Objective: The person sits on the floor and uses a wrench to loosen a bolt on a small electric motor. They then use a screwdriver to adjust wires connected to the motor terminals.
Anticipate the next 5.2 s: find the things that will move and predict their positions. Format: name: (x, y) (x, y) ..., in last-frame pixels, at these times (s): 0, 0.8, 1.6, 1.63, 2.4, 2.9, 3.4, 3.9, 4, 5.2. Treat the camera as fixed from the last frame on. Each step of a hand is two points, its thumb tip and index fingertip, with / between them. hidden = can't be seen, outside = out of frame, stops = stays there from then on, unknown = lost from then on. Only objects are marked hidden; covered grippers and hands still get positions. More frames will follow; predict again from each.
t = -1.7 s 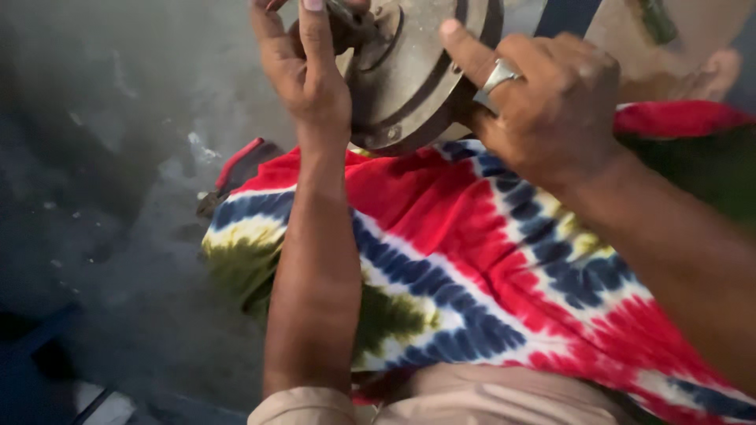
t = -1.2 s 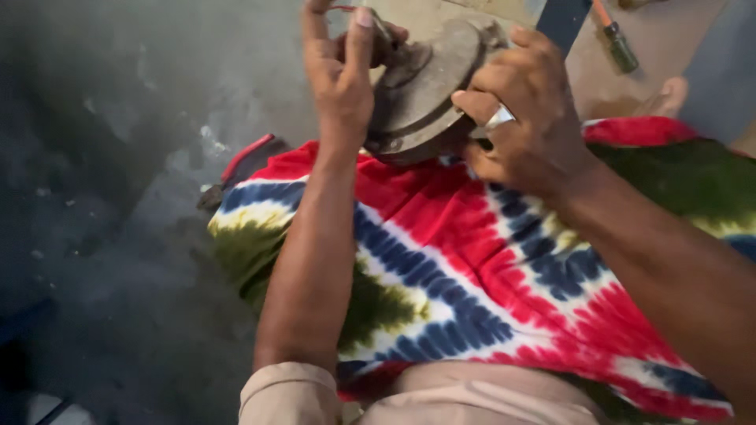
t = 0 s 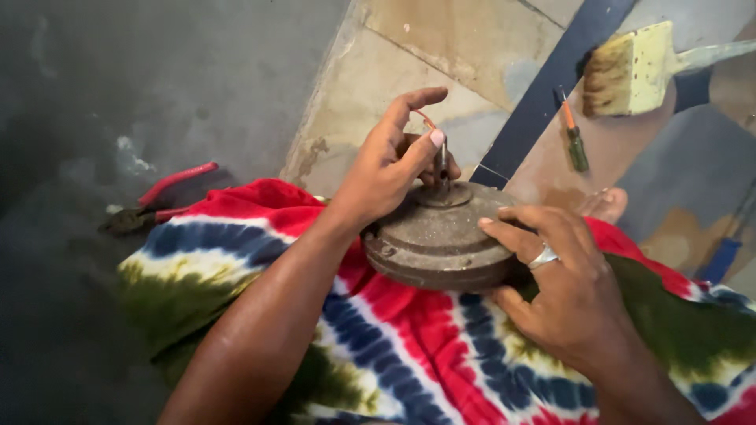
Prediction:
round metal fan motor: (443, 234) (443, 242) (446, 247) (447, 247) (448, 242) (450, 239) (448, 246) (450, 241) (450, 243) (458, 246)
orange and green tester screwdriver: (573, 135) (573, 135) (573, 135) (573, 135) (573, 135) (590, 105) (539, 216) (516, 204) (519, 204) (523, 199)
left hand: (440, 134)/(445, 92) (453, 140)/(463, 121) (465, 144)/(463, 169) (465, 144)/(463, 169) (461, 141)/(466, 167) (463, 134)/(470, 162) (469, 144)/(464, 173) (466, 136)/(466, 162) (467, 139)/(465, 165) (470, 141)/(473, 169)
right hand: (490, 290)/(488, 225) (482, 296)/(461, 228) (482, 301)/(469, 230) (482, 301)/(471, 229) (598, 270)/(615, 196) (579, 128)/(606, 109) (542, 231)/(545, 198) (520, 221)/(528, 202) (519, 220)/(529, 201) (511, 204)/(509, 191)

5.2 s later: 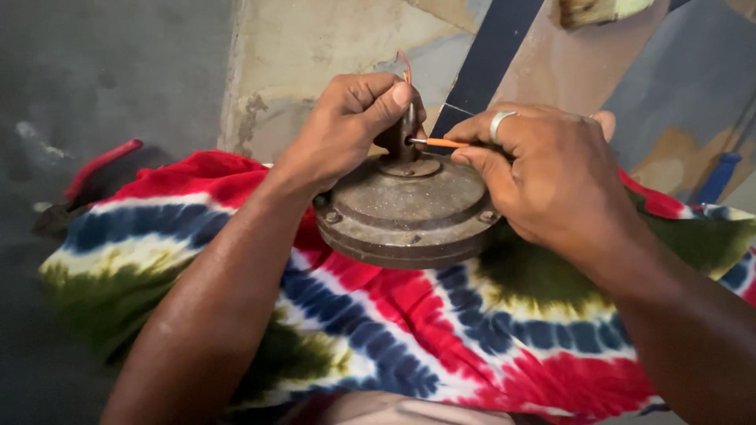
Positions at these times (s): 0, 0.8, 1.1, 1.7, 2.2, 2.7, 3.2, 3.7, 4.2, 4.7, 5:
round metal fan motor: (409, 208) (410, 212) (408, 214) (408, 212) (409, 209) (407, 220) (407, 216) (407, 211) (410, 219) (421, 221) (418, 223)
orange and green tester screwdriver: (468, 146) (497, 130) (521, 142) (449, 151) (443, 162) (375, 177) (475, 129) (435, 173) (384, 182) (363, 116) (361, 119)
left hand: (407, 89)/(416, 122) (411, 89)/(418, 124) (412, 95)/(418, 130) (415, 95)/(417, 131) (415, 90)/(416, 127) (419, 109)/(411, 132) (419, 97)/(421, 132) (421, 95)/(412, 132) (426, 96)/(416, 131) (425, 126)/(438, 115) (423, 125)/(444, 113)
right hand: (456, 155)/(454, 141) (505, 175)/(487, 129) (500, 161)/(483, 126) (431, 167)/(422, 131) (437, 174)/(415, 140) (415, 161)/(382, 147) (473, 144)/(453, 117) (451, 180)/(413, 147) (434, 170)/(400, 154) (393, 147)/(411, 124) (390, 150)/(395, 113)

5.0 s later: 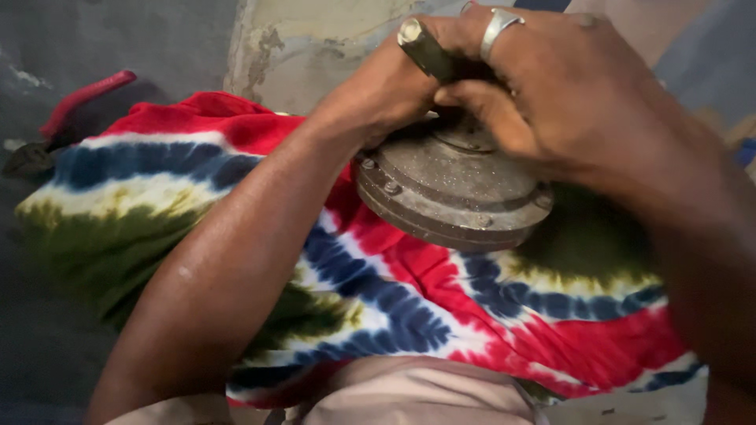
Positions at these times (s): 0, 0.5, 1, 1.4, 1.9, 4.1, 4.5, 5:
round metal fan motor: (455, 183) (450, 184) (448, 184) (460, 185) (463, 180) (468, 176) (461, 175) (460, 173)
orange and green tester screwdriver: (430, 54) (507, 116) (447, 168) (440, 70) hidden hidden (614, 107) (560, 132)
left hand: (475, 76)/(500, 63) (498, 54)/(483, 96) (495, 51)/(480, 89) (486, 76)/(490, 85) (469, 68)/(480, 85) (490, 68)/(499, 96) (487, 65)/(496, 85) (489, 71)/(493, 88)
right hand: (451, 96)/(461, 53) (531, 119)/(481, 95) (490, 148)/(452, 127) (472, 105)/(468, 87) (461, 74)/(487, 75) unknown

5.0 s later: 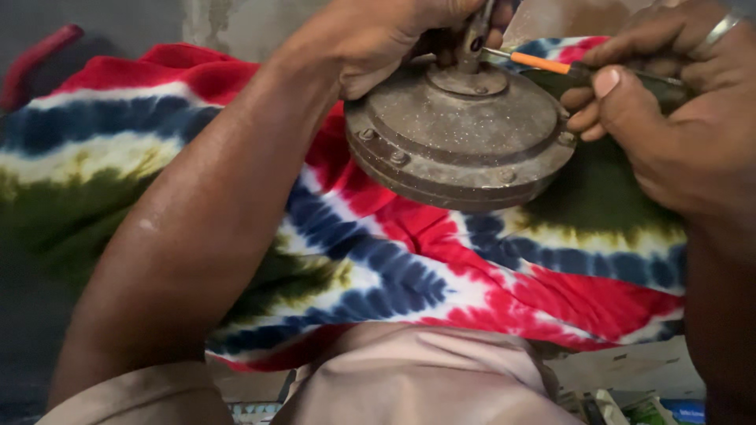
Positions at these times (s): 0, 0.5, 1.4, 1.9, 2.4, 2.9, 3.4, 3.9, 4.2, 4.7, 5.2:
orange and green tester screwdriver: (581, 73) (572, 71) (557, 58) (550, 51) (537, 42) (543, 56) (512, 57) (576, 35) (561, 32) (555, 33) (561, 32)
left hand: outside/(498, 20) outside/(498, 27) outside/(500, 20) outside/(500, 12) outside/(496, 14) outside/(504, 15) outside/(500, 25) outside/(487, 21) outside/(496, 6) stops
right hand: (612, 69)/(610, 54) (601, 66)/(584, 53) (531, 77)/(532, 60) (528, 61)/(537, 56) (518, 53)/(525, 48) (514, 71)/(519, 50) (527, 79)/(536, 60) (520, 65)/(535, 60) (495, 50)/(511, 60) (491, 62)/(512, 61) (490, 63)/(514, 66)

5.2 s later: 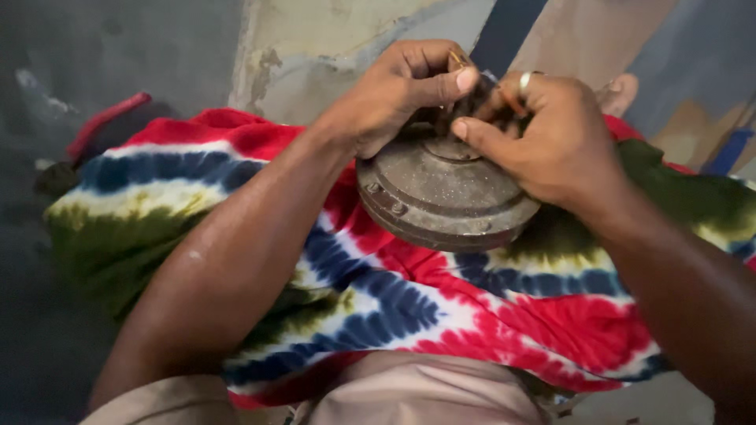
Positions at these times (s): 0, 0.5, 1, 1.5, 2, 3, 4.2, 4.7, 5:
orange and green tester screwdriver: (517, 110) (520, 110) (541, 117) (549, 113) (606, 109) (547, 129) (597, 119) (546, 146) (507, 126)
right hand: (465, 130)/(485, 133) (466, 127)/(486, 130) (489, 139)/(499, 135) (497, 114)/(505, 118) (535, 117)/(540, 121) (504, 148)/(498, 120) (587, 137)/(571, 95) (554, 169)/(540, 136) (539, 175)/(519, 135)

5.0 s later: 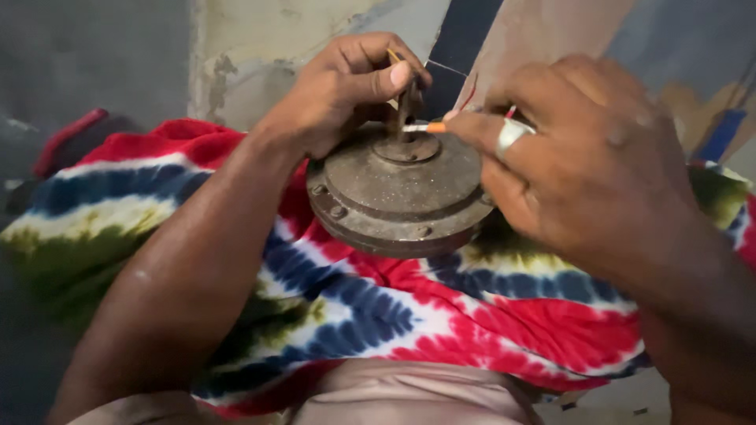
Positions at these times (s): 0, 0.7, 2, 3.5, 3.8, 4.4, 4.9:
orange and green tester screwdriver: (455, 126) (472, 134) (484, 119) (445, 126) (433, 129) (479, 118) (545, 81)
right hand: (492, 175)/(467, 135) (469, 160)/(453, 129) (471, 135)/(467, 111) (460, 156)/(458, 128) (447, 167)/(448, 134) (468, 127)/(462, 110) (477, 101)/(495, 67)

